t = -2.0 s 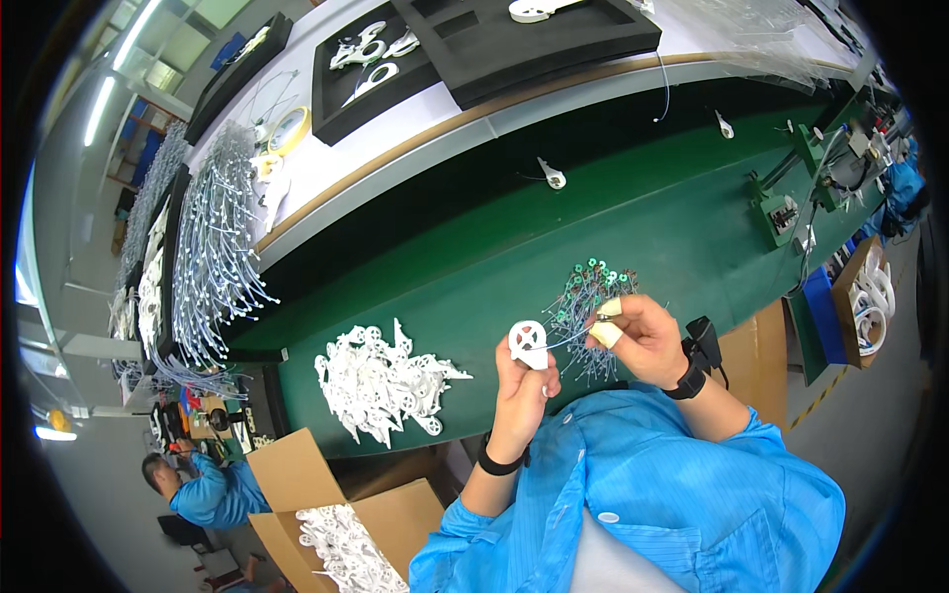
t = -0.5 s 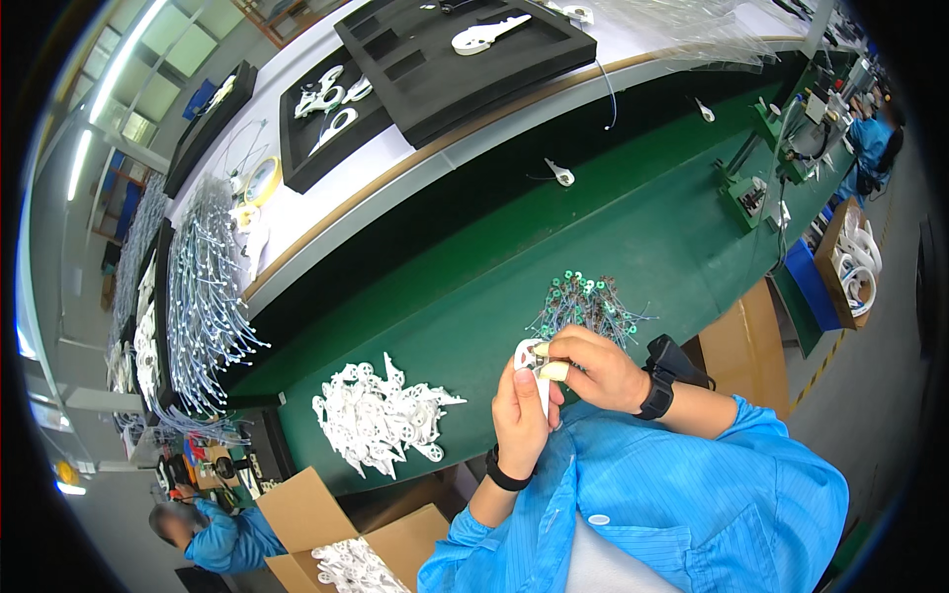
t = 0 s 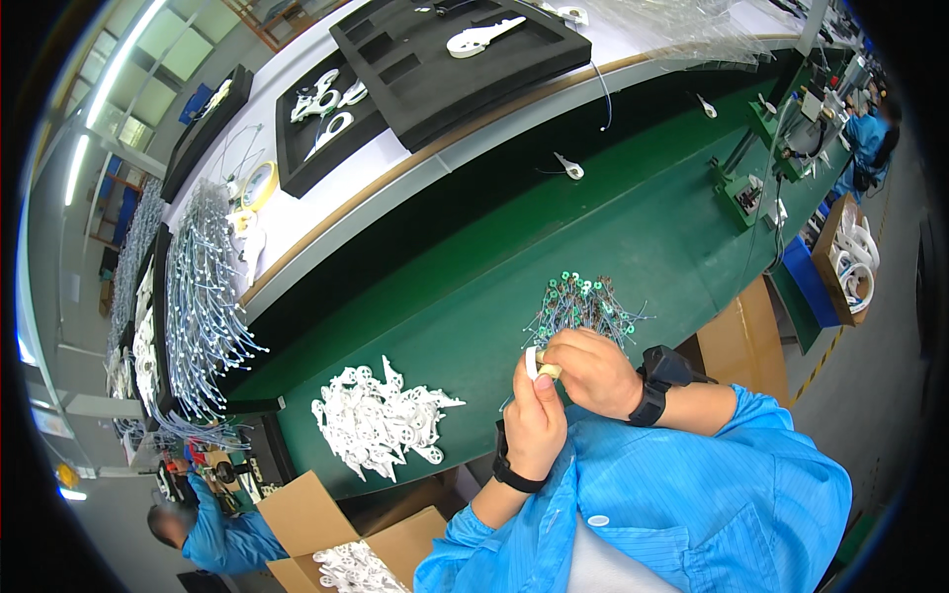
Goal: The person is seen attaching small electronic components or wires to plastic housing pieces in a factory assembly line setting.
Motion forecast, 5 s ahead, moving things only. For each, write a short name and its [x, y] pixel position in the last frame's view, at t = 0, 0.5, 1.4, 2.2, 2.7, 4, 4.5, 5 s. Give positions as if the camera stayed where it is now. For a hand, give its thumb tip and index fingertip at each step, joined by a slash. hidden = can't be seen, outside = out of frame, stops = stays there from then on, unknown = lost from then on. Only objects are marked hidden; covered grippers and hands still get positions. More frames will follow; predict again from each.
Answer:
white plastic housing: [531, 363] [512, 369] [486, 369] [560, 212] stops
white plastic housing: hidden hidden hidden hidden [388, 396] [517, 362] [537, 359] [540, 366]
blue wire with small circuit board: [526, 357] [514, 360] [486, 361] [542, 202] stops
blue wire with small circuit board: hidden hidden hidden hidden [561, 311] [561, 354] [510, 372] [513, 379]
left hand: [540, 377]/[530, 351] [482, 369]/[527, 369] [472, 373]/[500, 370] [414, 417]/[408, 413] [407, 396]/[399, 396] [527, 375]/[510, 343] [538, 383]/[525, 342] [545, 379]/[525, 340]
right hand: [557, 370]/[547, 362] [551, 358]/[537, 345] [496, 363]/[491, 351] [602, 284]/[604, 279] [557, 309]/[562, 300] [586, 370]/[584, 351] [557, 372]/[555, 355] [566, 369]/[557, 354]

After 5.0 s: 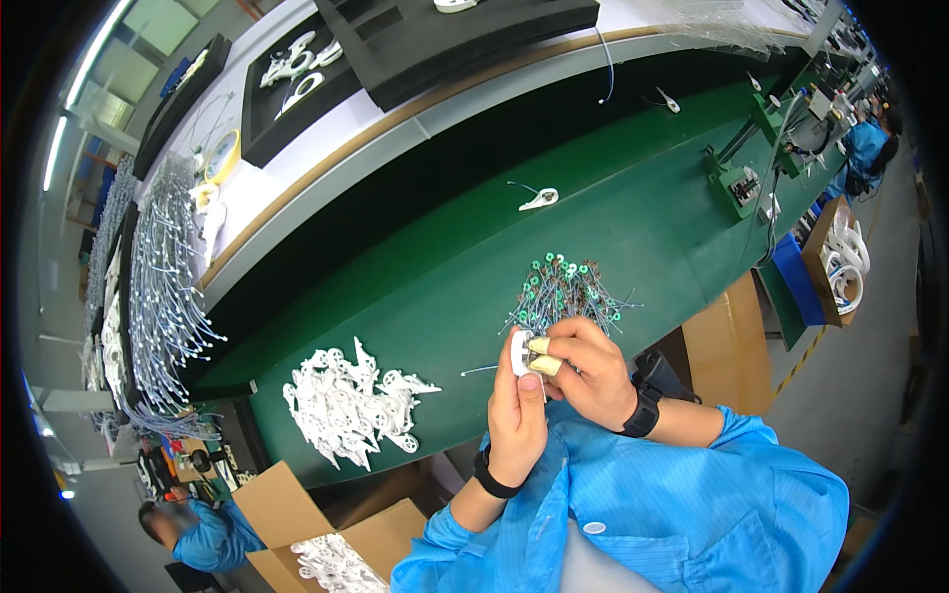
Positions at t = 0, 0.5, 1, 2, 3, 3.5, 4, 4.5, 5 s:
white plastic housing: [520, 353] [526, 349] [525, 358] [532, 345] [510, 211] stops
white plastic housing: hidden hidden hidden hidden hidden [394, 365] [448, 375] [481, 354] [486, 360]
blue wire with small circuit board: [492, 368] [498, 390] [494, 396] [517, 344] [484, 225] stops
blue wire with small circuit board: hidden hidden hidden hidden hidden hidden [557, 277] [585, 265] [576, 285]
left hand: [531, 374]/[509, 329] [531, 369]/[522, 338] [532, 372]/[520, 346] [478, 369]/[506, 366] [414, 373]/[389, 376] [404, 365]/[380, 356] [452, 374]/[437, 357] [479, 357]/[469, 329] [466, 353]/[484, 331]
right hand: [553, 362]/[543, 345] [550, 360]/[541, 346] [549, 365]/[532, 351] [505, 363]/[496, 359] [520, 245]/[528, 238] [582, 271]/[581, 265] [560, 275]/[558, 267] [592, 260]/[593, 243] [586, 279]/[584, 265]

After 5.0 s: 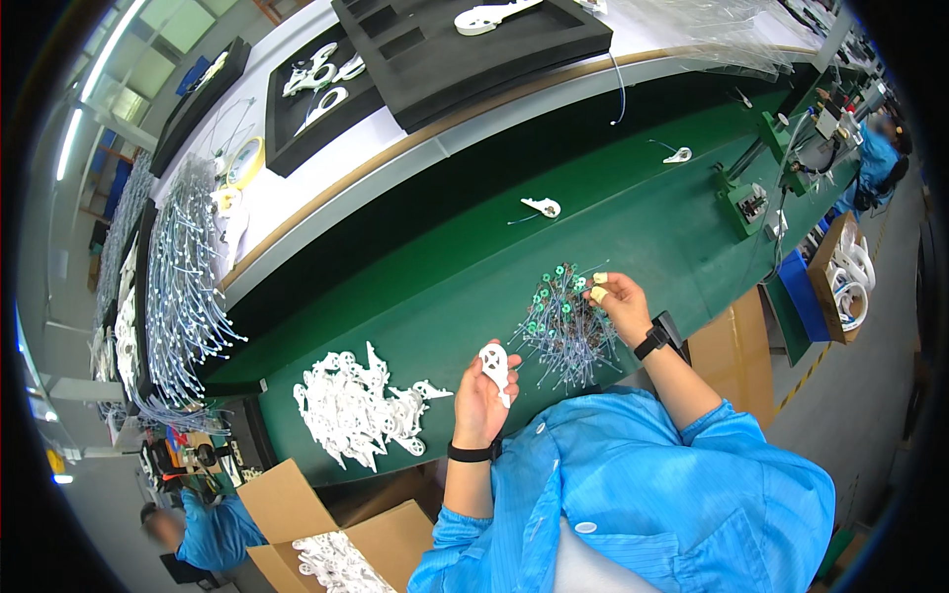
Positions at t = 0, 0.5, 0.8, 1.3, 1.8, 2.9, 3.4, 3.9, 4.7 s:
white plastic housing: [495, 368] [473, 361] [479, 361] [518, 349] [542, 336] [484, 368] [431, 385] [431, 366] [542, 189]
white plastic housing: hidden hidden hidden hidden hidden hidden hidden [422, 391] [439, 376]
blue wire with small circuit board: [584, 298] [505, 352] [485, 358] [484, 381] [583, 363] [440, 392] [352, 395] [391, 365] [531, 170]
left hand: [477, 360]/[494, 340] [465, 359]/[488, 325] [476, 360]/[489, 326] [521, 368]/[506, 329] [517, 358]/[510, 321] [463, 359]/[512, 352] [469, 368]/[513, 379] [450, 368]/[473, 363] [447, 385]/[427, 372]
right hand: [595, 292]/[593, 279] [584, 349]/[580, 325] [561, 356]/[556, 325] [538, 358]/[529, 342] [541, 350]/[534, 334] [548, 347]/[540, 329] [509, 359]/[495, 352] [477, 351]/[474, 344] [547, 291]/[556, 284]

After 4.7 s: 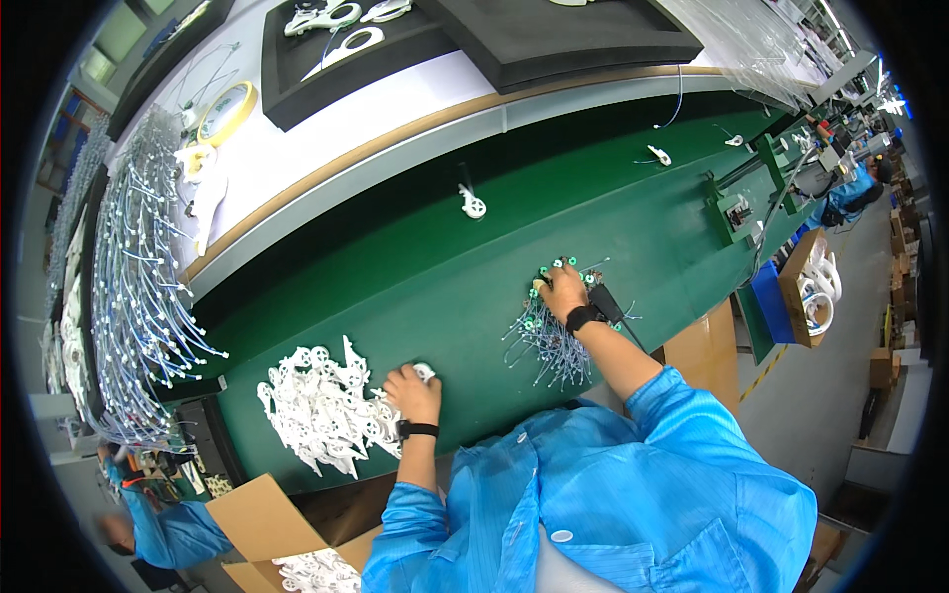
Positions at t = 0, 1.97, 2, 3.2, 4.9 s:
white plastic housing: [423, 372] [635, 391] [633, 389] [479, 398] [656, 202]
blue wire with small circuit board: [540, 283] [675, 422] [673, 420] [473, 401] [680, 181]
left hand: [430, 381]/[409, 367] [575, 402]/[548, 355] [574, 401]/[548, 354] [472, 379]/[504, 371] [364, 429]/[340, 424]
right hand: [540, 284]/[548, 277] [585, 391]/[584, 377] [584, 389]/[583, 376] [507, 376]/[497, 367] [576, 309]/[582, 312]

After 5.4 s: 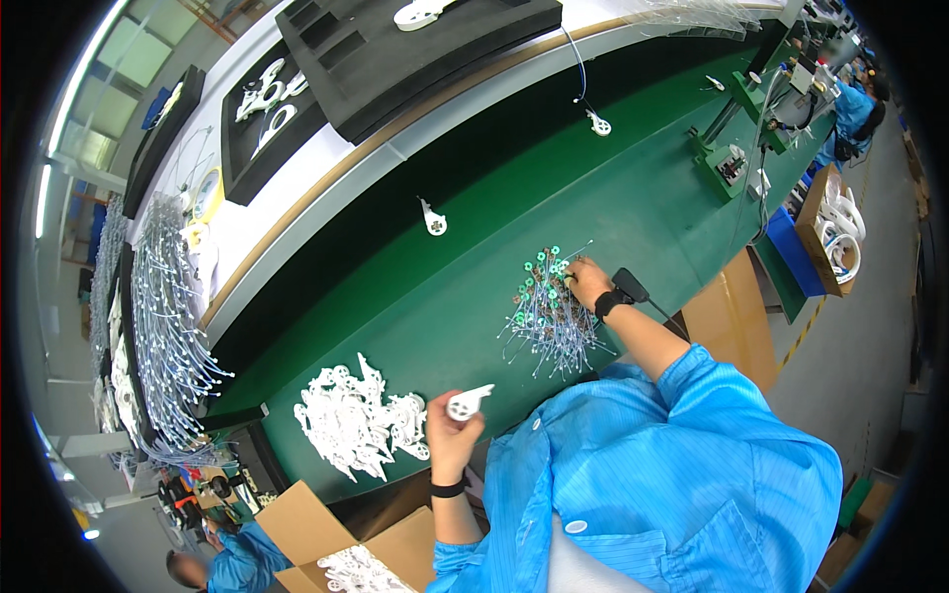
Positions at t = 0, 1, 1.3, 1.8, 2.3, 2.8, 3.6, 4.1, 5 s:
white plastic housing: [467, 403] [490, 373] [488, 369] [506, 355] [505, 359] [492, 371] [491, 381] [504, 185] [504, 185]
blue wire with small circuit board: [568, 277] [557, 341] [537, 359] [483, 391] [477, 412] [469, 386] [395, 411] [496, 172] [496, 172]
left hand: [478, 413]/[456, 393] [465, 375]/[499, 342] [464, 374]/[494, 339] [506, 379]/[501, 339] [510, 378]/[503, 343] [454, 377]/[506, 370] [442, 389]/[470, 384] [417, 441]/[399, 429] [411, 426]/[394, 433]
right hand: [569, 278]/[570, 269] [589, 329]/[582, 300] [566, 360]/[560, 334] [529, 369]/[528, 355] [539, 364]/[523, 355] [509, 366]/[499, 351] [477, 378]/[475, 373] [534, 262]/[537, 255] [534, 289]/[535, 281]

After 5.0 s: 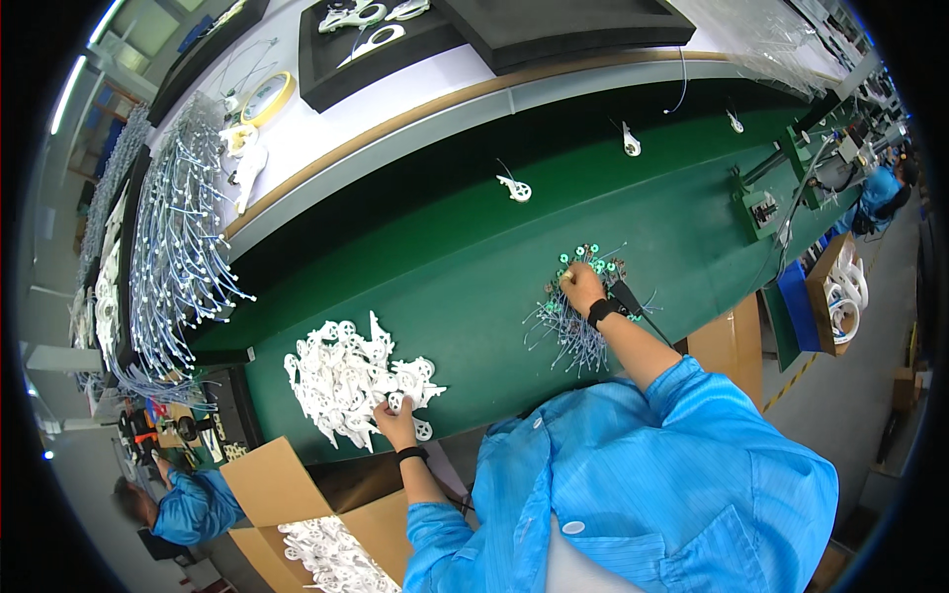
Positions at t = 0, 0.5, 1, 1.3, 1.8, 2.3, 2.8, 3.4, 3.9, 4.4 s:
white plastic housing: [420, 428] [420, 423] [438, 375] [455, 377] [524, 351] [523, 354] [516, 356] [536, 351] [548, 352] [511, 358]
blue wire with small circuit board: hidden [564, 279] [601, 261] [565, 314] [588, 346] [576, 351] [559, 354] [510, 366] [511, 360] [512, 353]
left hand: [407, 398]/[386, 402] [416, 414]/[415, 421] [440, 377]/[439, 377] [450, 374]/[452, 360] [490, 347]/[536, 326] [493, 354]/[511, 325] [486, 359]/[499, 329] [533, 370]/[526, 330] [552, 363]/[542, 333] [470, 361]/[534, 342]
right hand: [562, 282]/[564, 275] [570, 277]/[564, 272] [609, 253]/[605, 241] [609, 297]/[603, 282] [632, 350]/[630, 327] [620, 355]/[616, 333] [606, 355]/[603, 334] [557, 363]/[552, 348] [571, 355]/[565, 349] [557, 349]/[545, 332]

